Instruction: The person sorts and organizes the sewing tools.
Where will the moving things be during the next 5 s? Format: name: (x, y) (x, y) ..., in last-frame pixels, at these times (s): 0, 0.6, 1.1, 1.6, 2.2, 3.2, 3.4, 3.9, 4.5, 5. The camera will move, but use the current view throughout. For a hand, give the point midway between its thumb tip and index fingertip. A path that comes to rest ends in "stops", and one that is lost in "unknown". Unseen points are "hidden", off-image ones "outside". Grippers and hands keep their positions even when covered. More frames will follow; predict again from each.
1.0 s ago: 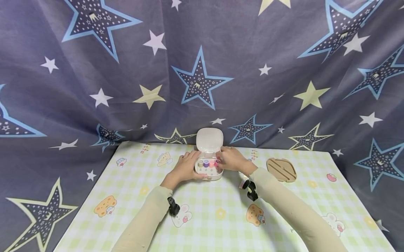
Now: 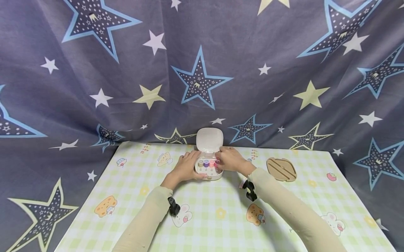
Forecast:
right hand: (213, 163) (212, 163) (214, 154) (229, 150) (243, 154) (245, 159) (244, 160) (245, 162) (246, 165) (247, 165)

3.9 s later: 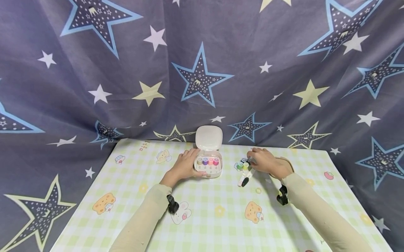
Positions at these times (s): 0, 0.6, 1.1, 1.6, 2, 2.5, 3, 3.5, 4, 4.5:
black thread spool: (249, 160) (250, 161) (252, 162) (253, 163) (253, 162) (254, 162) (254, 162) (241, 155) (221, 156) (206, 160)
right hand: (244, 160) (245, 163) (246, 163) (246, 163) (246, 163) (247, 162) (250, 159) (238, 153) (217, 154) (203, 158)

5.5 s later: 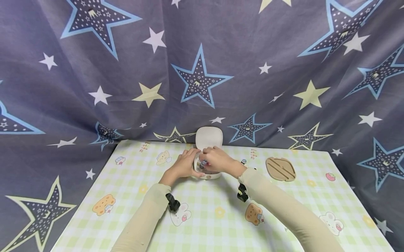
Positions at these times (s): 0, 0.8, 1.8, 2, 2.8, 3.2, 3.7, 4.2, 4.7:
right hand: (199, 163) (197, 165) (195, 166) (195, 166) (200, 160) (222, 147) (239, 155) (243, 162) (242, 165)

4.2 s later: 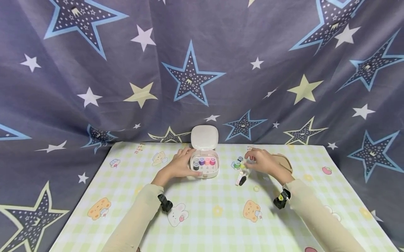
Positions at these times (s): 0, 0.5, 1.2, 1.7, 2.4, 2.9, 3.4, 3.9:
yellow thread spool: (242, 166) (243, 164) (243, 165) (243, 166) (243, 165) (244, 165) (233, 159) (213, 161)
right hand: (239, 160) (238, 163) (237, 165) (237, 165) (238, 164) (238, 163) (227, 158) (207, 160)

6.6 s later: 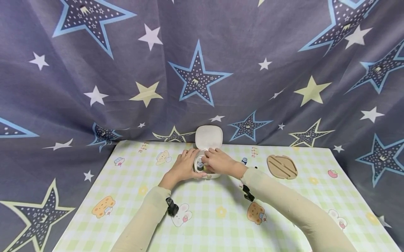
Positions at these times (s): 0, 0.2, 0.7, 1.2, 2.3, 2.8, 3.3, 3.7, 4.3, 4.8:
right hand: (200, 164) (201, 164) (201, 164) (208, 155) (239, 157) (239, 159) stops

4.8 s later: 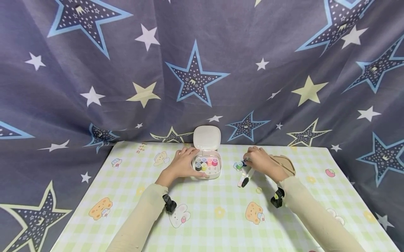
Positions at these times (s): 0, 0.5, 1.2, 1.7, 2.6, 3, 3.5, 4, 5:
blue thread spool: (244, 163) (247, 160) (236, 146) (219, 140) (211, 160) (212, 164) (211, 165) stops
right hand: (239, 161) (243, 157) (233, 146) (216, 140) (208, 158) (207, 162) (206, 163) stops

